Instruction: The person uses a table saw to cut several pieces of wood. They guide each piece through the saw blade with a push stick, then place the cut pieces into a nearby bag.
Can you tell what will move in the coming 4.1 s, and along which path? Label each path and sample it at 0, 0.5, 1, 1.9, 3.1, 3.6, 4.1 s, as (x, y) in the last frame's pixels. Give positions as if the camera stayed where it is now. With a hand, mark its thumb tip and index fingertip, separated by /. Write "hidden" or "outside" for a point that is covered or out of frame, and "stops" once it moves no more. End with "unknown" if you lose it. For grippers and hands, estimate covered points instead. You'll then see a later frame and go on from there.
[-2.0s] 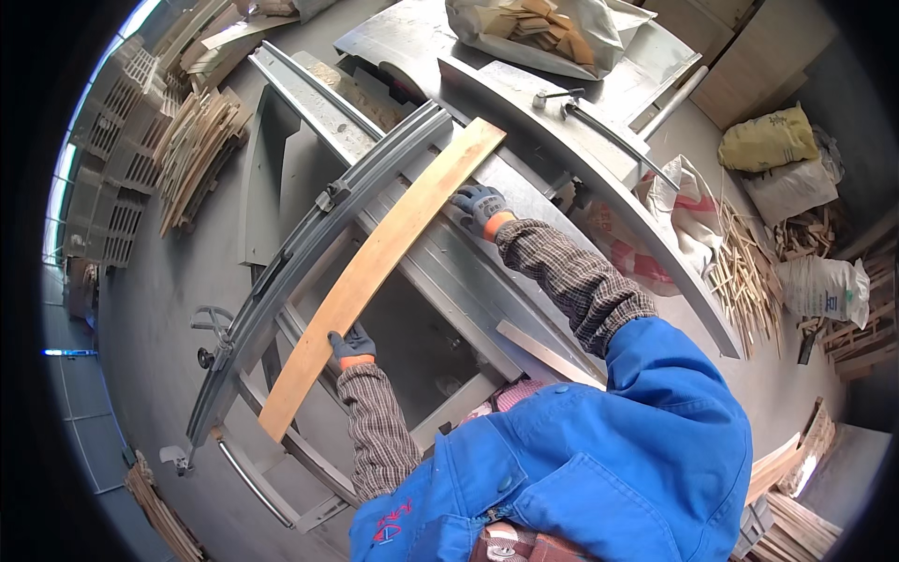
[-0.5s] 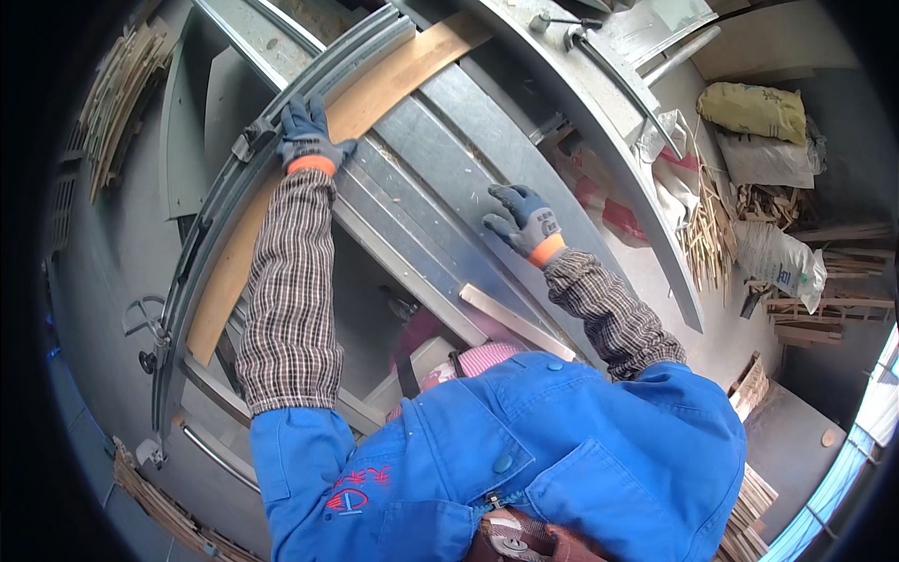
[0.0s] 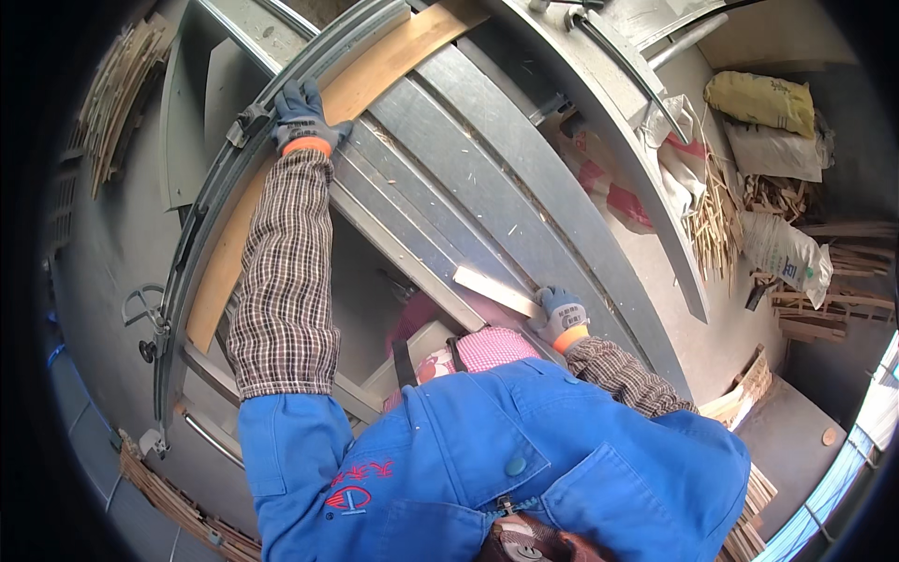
long wooden board: (292, 146) (292, 140) (281, 148) (242, 109) (232, 139) (260, 156) (275, 141)
wooden push stick: (508, 298) (515, 166) (512, 76) (410, 7) (465, 81) (497, 110) (501, 116)
metal sliding saw table with crosscut fence: (402, 155) (391, 140) (391, 138) (319, 80) (320, 100) (352, 130) (358, 132)
left hand: (346, 126)/(305, 81) (338, 127)/(293, 85) (333, 130)/(286, 90) (280, 81)/(252, 50) (282, 91)/(249, 65) (227, 227)/(234, 225) (255, 189)/(263, 187)
right hand: (530, 323)/(538, 298) (531, 244)/(523, 206) (534, 118)/(528, 94) (422, 31)/(426, 16) (472, 143)/(482, 115) (502, 170)/(512, 142) (504, 177)/(515, 149)

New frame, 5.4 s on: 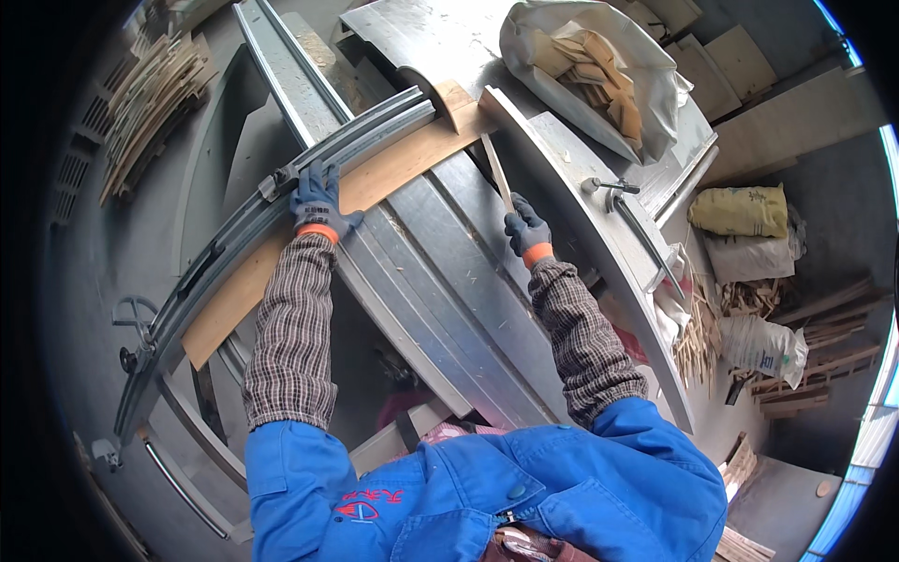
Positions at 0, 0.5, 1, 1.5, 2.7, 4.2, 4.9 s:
long wooden board: (323, 214) (312, 217) (302, 220) (301, 242) (355, 239) (317, 232) (329, 234)
wooden push stick: (500, 177) (503, 186) (517, 239) (530, 257) (525, 215) (521, 256) (538, 265)
metal sliding saw table with crosscut fence: (410, 230) (406, 229) (403, 228) (403, 251) (430, 269) (415, 248) (415, 252)
right hand: (506, 218)/(510, 198) (506, 232)/(514, 210) (518, 290)/(527, 269) (531, 312)/(541, 288) (533, 256)/(536, 233) (525, 308)/(532, 287) (536, 317)/(547, 294)

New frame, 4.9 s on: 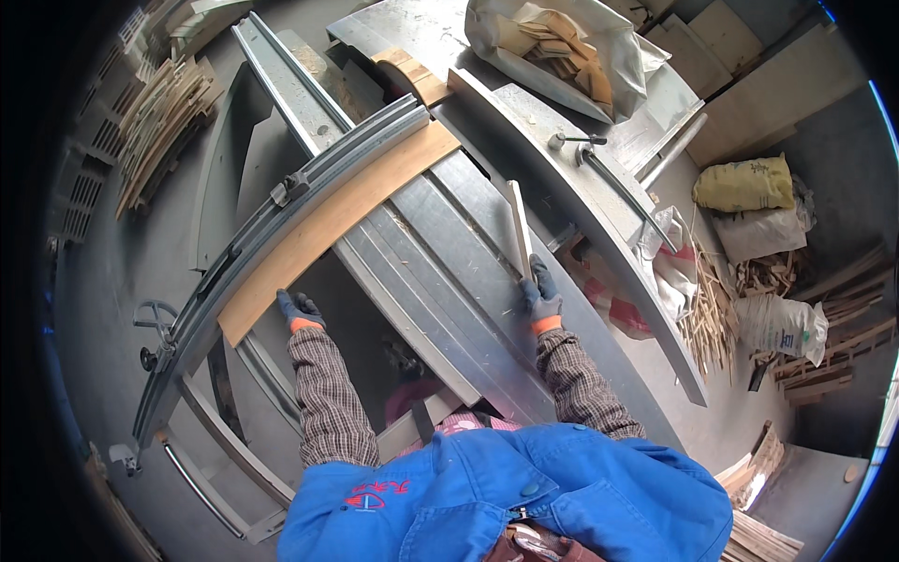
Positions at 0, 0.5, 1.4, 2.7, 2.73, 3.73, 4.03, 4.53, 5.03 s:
long wooden board: (326, 222) (345, 208) (345, 187) (320, 191) (321, 189) (369, 213) (369, 209) (374, 196) (353, 187)
wooden push stick: (521, 230) (520, 238) (484, 159) (497, 210) (498, 211) (533, 254) (531, 241) (504, 178) (483, 164)
metal sliding saw table with crosscut fence: (407, 233) (406, 236) (409, 218) (397, 212) (398, 212) (417, 249) (417, 249) (423, 233) (408, 217)
left hand: (286, 288)/(293, 291) (307, 259)/(316, 263) (360, 203)/(335, 158) (348, 196)/(322, 151) (348, 195)/(323, 151) (319, 274)/(331, 278) (328, 263)/(335, 272) (382, 215)/(360, 168) (368, 201)/(346, 158)
right hand: (524, 281)/(533, 259) (523, 284)/(534, 262) (495, 196)/(499, 180) (504, 259)/(513, 238) (504, 258)/(512, 238) (535, 300)/(545, 278) (533, 285)/(539, 265) (517, 217)/(518, 200) (493, 202)/(497, 185)

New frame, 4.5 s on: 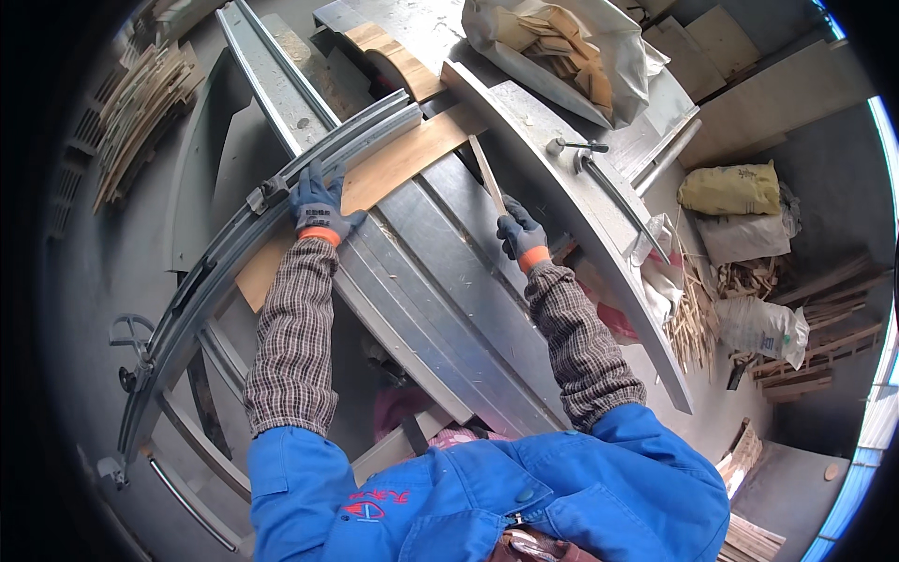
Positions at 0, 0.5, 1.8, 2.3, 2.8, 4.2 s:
long wooden board: (351, 194) (330, 182) (317, 187) (330, 191) (357, 174) (327, 149)
wooden push stick: (489, 178) (467, 163) (500, 229) (513, 241) (505, 222) (451, 144)
metal sliding saw table with crosscut fence: (402, 233) (387, 217) (381, 219) (380, 231) (383, 229) (371, 192)
small cut wood piece: hidden (439, 110) (407, 71) stops
left hand: (359, 215)/(338, 163) (345, 198)/(324, 152) (335, 208)/(312, 165) (279, 274)/(255, 257) (340, 221)/(313, 190) (341, 171)/(328, 141)
right hand: (501, 221)/(503, 202) (477, 204)/(481, 186) (503, 281)/(511, 261) (514, 294)/(524, 271) (511, 270)/(519, 249) (461, 186)/(466, 169)

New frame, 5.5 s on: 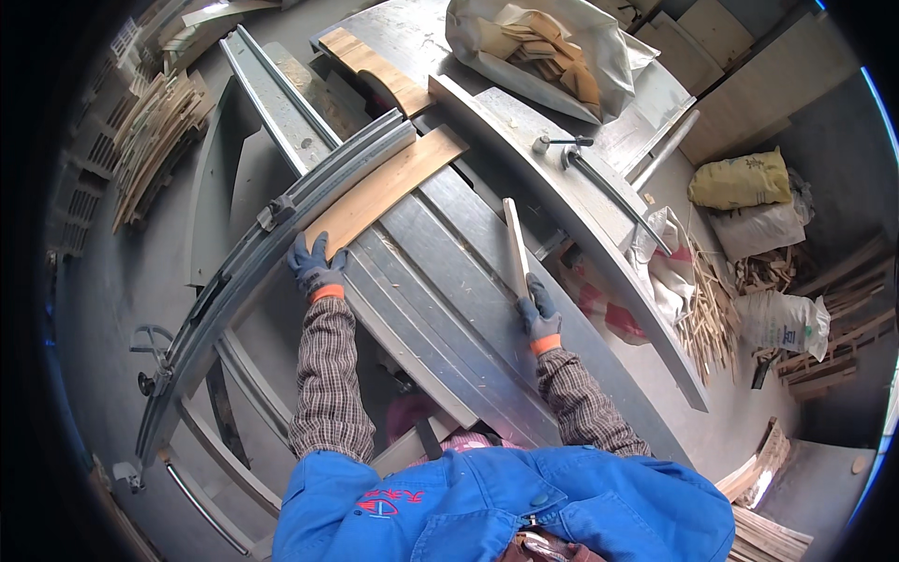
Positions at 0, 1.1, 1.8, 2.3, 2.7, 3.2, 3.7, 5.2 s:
long wooden board: (382, 188) (376, 174) (356, 165) (354, 169) (356, 164) (356, 172) (353, 165) (309, 138)
wooden push stick: (517, 249) (469, 177) (470, 176) (513, 292) (519, 300) (517, 301) (531, 317) (438, 206)
metal sliding saw table with crosscut fence: (399, 247) (385, 226) (365, 209) (369, 220) (364, 219) (364, 219) (364, 219) (329, 184)
left hand: (342, 253)/(323, 237) (340, 217)/(339, 191) (316, 203)/(316, 181) (290, 211)/(274, 215) (306, 219)/(274, 200) (291, 225)/(285, 209) (276, 206)/(278, 215) (256, 356)/(229, 365)
right hand: (521, 300)/(528, 279) (469, 205)/(474, 187) (456, 207)/(463, 191) (509, 336)/(521, 311) (510, 352)/(523, 324) (512, 351)/(526, 324) (531, 368)/(543, 341) (354, 280)/(361, 275)

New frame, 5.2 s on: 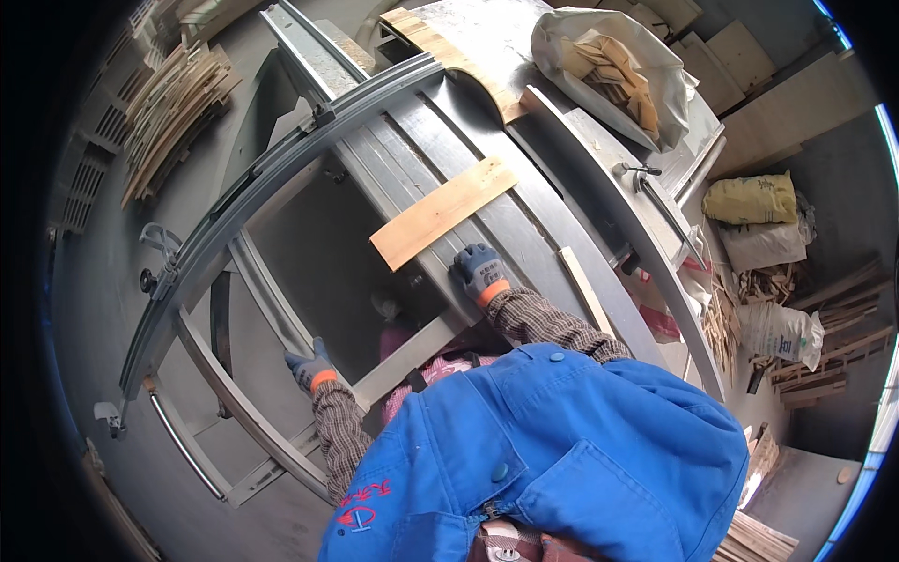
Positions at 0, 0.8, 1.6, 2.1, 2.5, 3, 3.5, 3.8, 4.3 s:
metal sliding saw table with crosscut fence: (413, 169) (367, 96) (360, 105) (366, 105) (367, 107) (363, 107) (356, 99) stops
bunch of small cut wood pieces: (419, 32) (419, 32) (415, 22) (439, 40) (454, 51) (466, 58) (490, 18) (580, 40) hidden
left hand: (318, 341)/(284, 350) (274, 241)/(242, 252) (256, 210)/(227, 219) (259, 202)/(234, 210) (260, 207)/(235, 216) (259, 203)/(234, 213) (265, 194)/(238, 207) (261, 194)/(235, 208) (266, 195)/(239, 215)
right hand: (456, 269)/(461, 265) (386, 160)/(393, 159) (400, 22)/(419, 14) (423, 40)/(443, 20) (438, 51)/(455, 24) (449, 58)/(468, 30) (475, 19)/outside (561, 41)/(580, 11) (585, 58)/(589, 41)

